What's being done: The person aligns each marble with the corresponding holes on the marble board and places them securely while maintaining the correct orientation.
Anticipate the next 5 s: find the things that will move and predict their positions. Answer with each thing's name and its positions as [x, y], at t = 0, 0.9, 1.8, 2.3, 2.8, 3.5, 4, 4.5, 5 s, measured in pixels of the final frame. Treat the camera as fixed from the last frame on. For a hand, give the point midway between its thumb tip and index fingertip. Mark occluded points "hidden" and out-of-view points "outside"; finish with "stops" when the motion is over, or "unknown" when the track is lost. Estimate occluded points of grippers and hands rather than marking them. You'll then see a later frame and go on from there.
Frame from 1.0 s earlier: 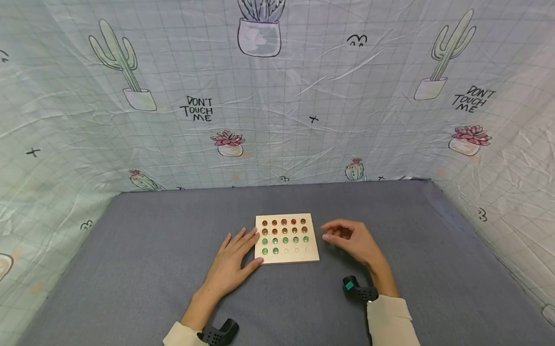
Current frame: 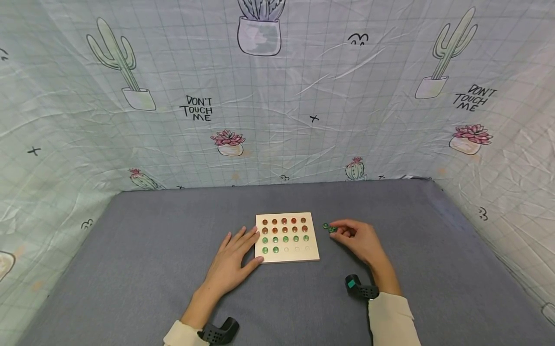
green glass marble: [332, 230] [332, 232] [328, 232] [317, 234] [306, 240] [292, 247] [287, 250] stops
right hand: [330, 232] [329, 236] [325, 236] [314, 237] [304, 243] [290, 250] [284, 252] stops

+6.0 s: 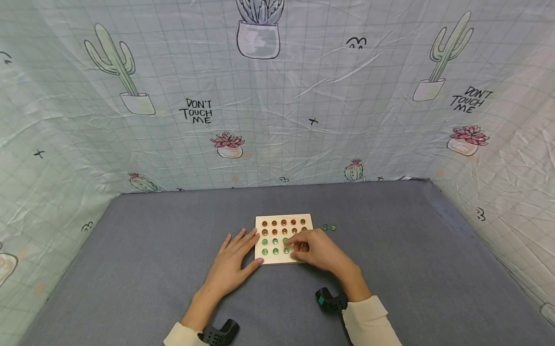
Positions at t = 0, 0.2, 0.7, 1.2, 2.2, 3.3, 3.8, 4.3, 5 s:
right hand: [286, 252] [290, 248] [309, 237] [322, 234] [323, 233] [326, 238] stops

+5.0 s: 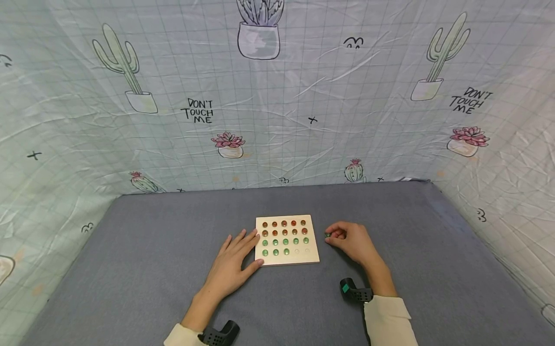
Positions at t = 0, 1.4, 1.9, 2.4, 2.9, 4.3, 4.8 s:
green glass marble: [328, 235] [309, 241] [302, 246] [298, 249] stops
right hand: [325, 238] [306, 245] [300, 250] [296, 253] [295, 254] [309, 240] [320, 233]

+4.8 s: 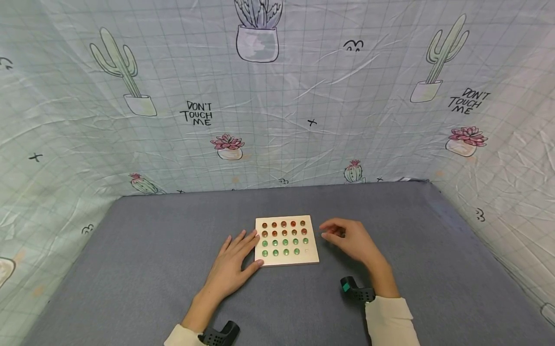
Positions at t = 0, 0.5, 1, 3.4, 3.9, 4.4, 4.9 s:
green glass marble: [333, 229] [333, 229] [333, 228] [323, 232] [316, 238] [310, 244] [309, 248]
right hand: [320, 234] [331, 231] [331, 230] [319, 235] [313, 242] [307, 249] [305, 253]

